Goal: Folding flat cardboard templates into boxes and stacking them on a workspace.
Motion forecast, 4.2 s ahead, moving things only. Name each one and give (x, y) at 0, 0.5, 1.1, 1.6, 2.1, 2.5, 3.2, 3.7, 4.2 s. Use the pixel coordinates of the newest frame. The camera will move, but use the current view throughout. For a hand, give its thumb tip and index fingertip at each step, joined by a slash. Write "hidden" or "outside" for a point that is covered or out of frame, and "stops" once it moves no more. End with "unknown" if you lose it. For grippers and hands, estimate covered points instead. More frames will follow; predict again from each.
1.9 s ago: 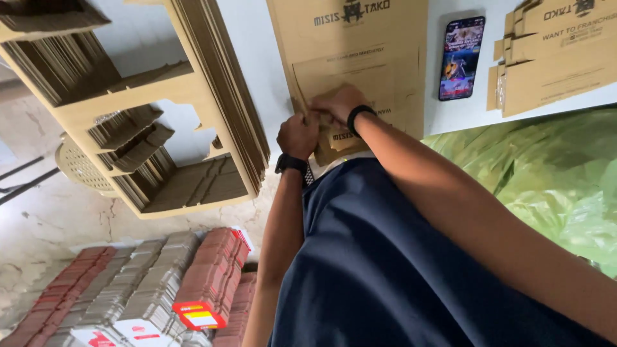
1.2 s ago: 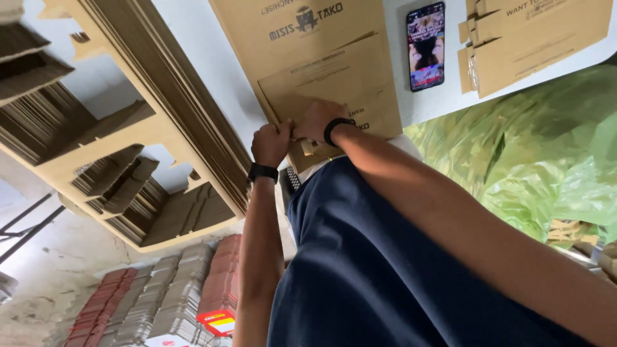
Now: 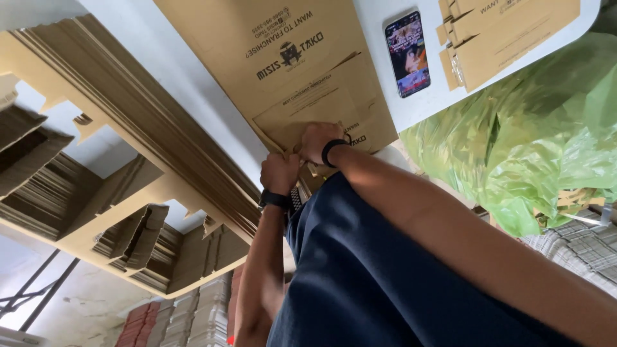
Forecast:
left hand: (289, 157)/(289, 169) (296, 155)/(294, 166) (296, 149)/(286, 147) (299, 153)/(295, 158) (315, 168)/(280, 163) (311, 173)/(290, 170) (353, 110)/(308, 90) (374, 108)/(311, 79) (376, 120)/(319, 82)
right hand: (305, 152)/(309, 154) (305, 146)/(309, 151) (301, 149)/(306, 153) (300, 133)/(302, 140) (297, 159)/(304, 154) (355, 123)/(362, 125) (370, 117)/(377, 120) (377, 117)/(379, 106) (374, 120)/(383, 114)

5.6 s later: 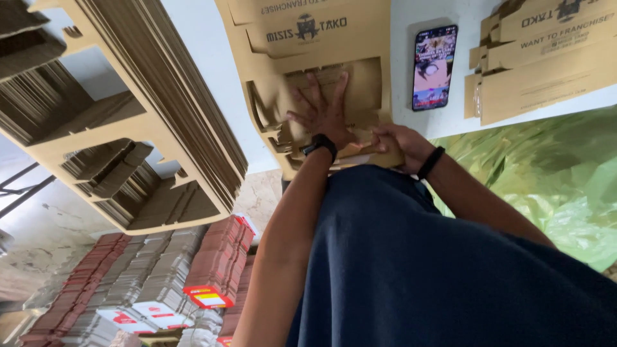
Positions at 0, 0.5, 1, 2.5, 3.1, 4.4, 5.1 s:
large printed die-cut cardboard sheets: (310, 50) (308, 47) (307, 46) (308, 42) (317, 32) (309, 43) (318, 67)
cut-out cardboard box blanks: (323, 108) (314, 150) (309, 153) (304, 111) (317, 115) (381, 234) (375, 306)
left hand: (358, 131)/(343, 68) (362, 129)/(328, 73) (373, 111)/(328, 64) (361, 113)/(330, 61) (368, 115)/(330, 59) (336, 162)/(334, 152) (345, 162)/(341, 145)
right hand: (374, 123)/(377, 135) (372, 109)/(390, 129) (363, 107)/(382, 118) (380, 87)/(381, 111) (395, 83)/(389, 85) (331, 144)/(347, 135) (350, 135)/(362, 132)

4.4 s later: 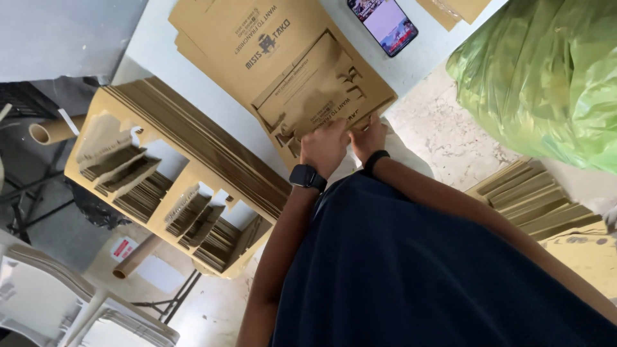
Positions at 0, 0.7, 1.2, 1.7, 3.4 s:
large printed die-cut cardboard sheets: (280, 60) (272, 57) (267, 60) (273, 51) (315, 219)
cut-out cardboard box blanks: (310, 96) (310, 92) (405, 108) outside outside
left hand: (349, 133)/(344, 127) (340, 118)/(335, 111) (319, 99)/(314, 92) (343, 131)/(342, 127) unknown
right hand: (351, 131)/(361, 116) (347, 103)/(366, 102) (437, 114)/(441, 101) outside (380, 148)/(369, 86)

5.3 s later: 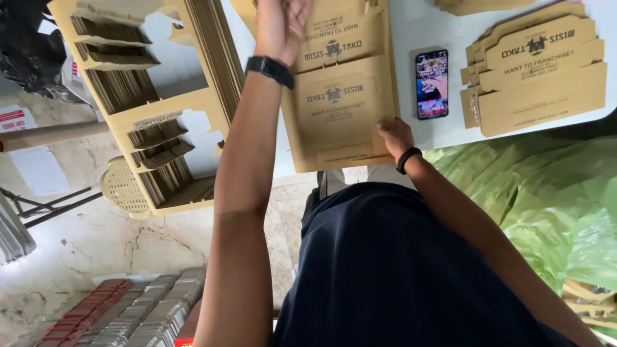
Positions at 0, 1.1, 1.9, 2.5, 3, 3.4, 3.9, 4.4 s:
left hand: outside (218, 231)/(248, 221) outside/(315, 339) (287, 150)/(279, 140) (303, 145)/(298, 144) (305, 146)/(296, 147) (299, 147)/(292, 151) (310, 153)/(303, 155)
right hand: (380, 125)/(381, 125) (379, 119)/(393, 112) (381, 120)/(389, 118) (373, 123)/(385, 120) (388, 121)/(401, 120) (322, 153)/(329, 160) (298, 151)/(310, 157) (304, 140)/(312, 141)

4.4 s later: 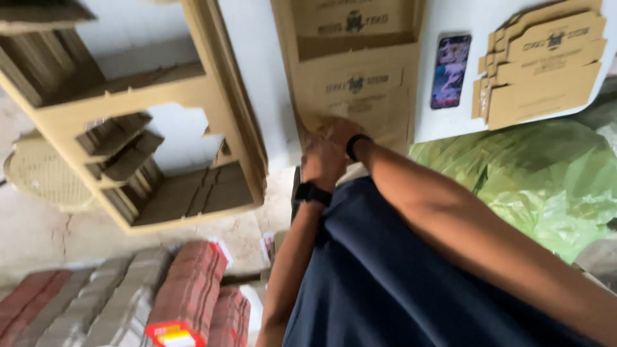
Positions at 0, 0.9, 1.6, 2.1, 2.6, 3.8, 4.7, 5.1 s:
large printed die-cut cardboard sheets: (355, 56) (356, 69) (360, 72) (361, 54) (359, 48) (373, 52) (370, 58) (364, 56)
left hand: (324, 148)/(314, 148) (317, 164)/(330, 162) (316, 163)/(312, 164) (319, 145)/(305, 149) (317, 149)/(296, 139) (400, 144)/(417, 88) (338, 93)/(315, 89) (314, 87)/(297, 81)
right hand: (323, 137)/(328, 135) (351, 154)/(372, 157) (360, 156)/(377, 166) (403, 129)/(418, 123) (401, 141)/(418, 139) (416, 136)/(410, 160) (413, 145)/(423, 145) (343, 104)/(347, 119)

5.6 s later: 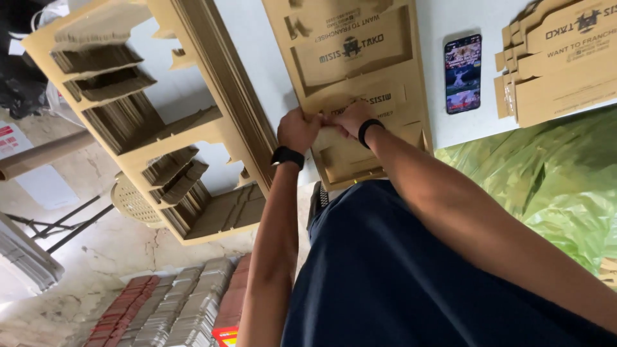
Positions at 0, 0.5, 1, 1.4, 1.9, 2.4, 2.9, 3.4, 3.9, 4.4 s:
left hand: (317, 114)/(308, 123) (327, 109)/(321, 126) (314, 127)/(304, 125) (311, 135)/(306, 135) (325, 137)/(315, 138) (324, 145)/(306, 140) (321, 134)/(302, 129) (332, 133)/(317, 110) (320, 132)/(302, 125) (333, 128)/(302, 127)
right hand: (323, 119)/(336, 132) (339, 123)/(343, 131) (327, 117)/(337, 130) (317, 136)/(338, 147) (330, 132)/(338, 140) (337, 153)/(347, 166) (337, 129)/(343, 146) (332, 126)/(340, 136) (359, 123)/(361, 130) (421, 100)/(425, 88)

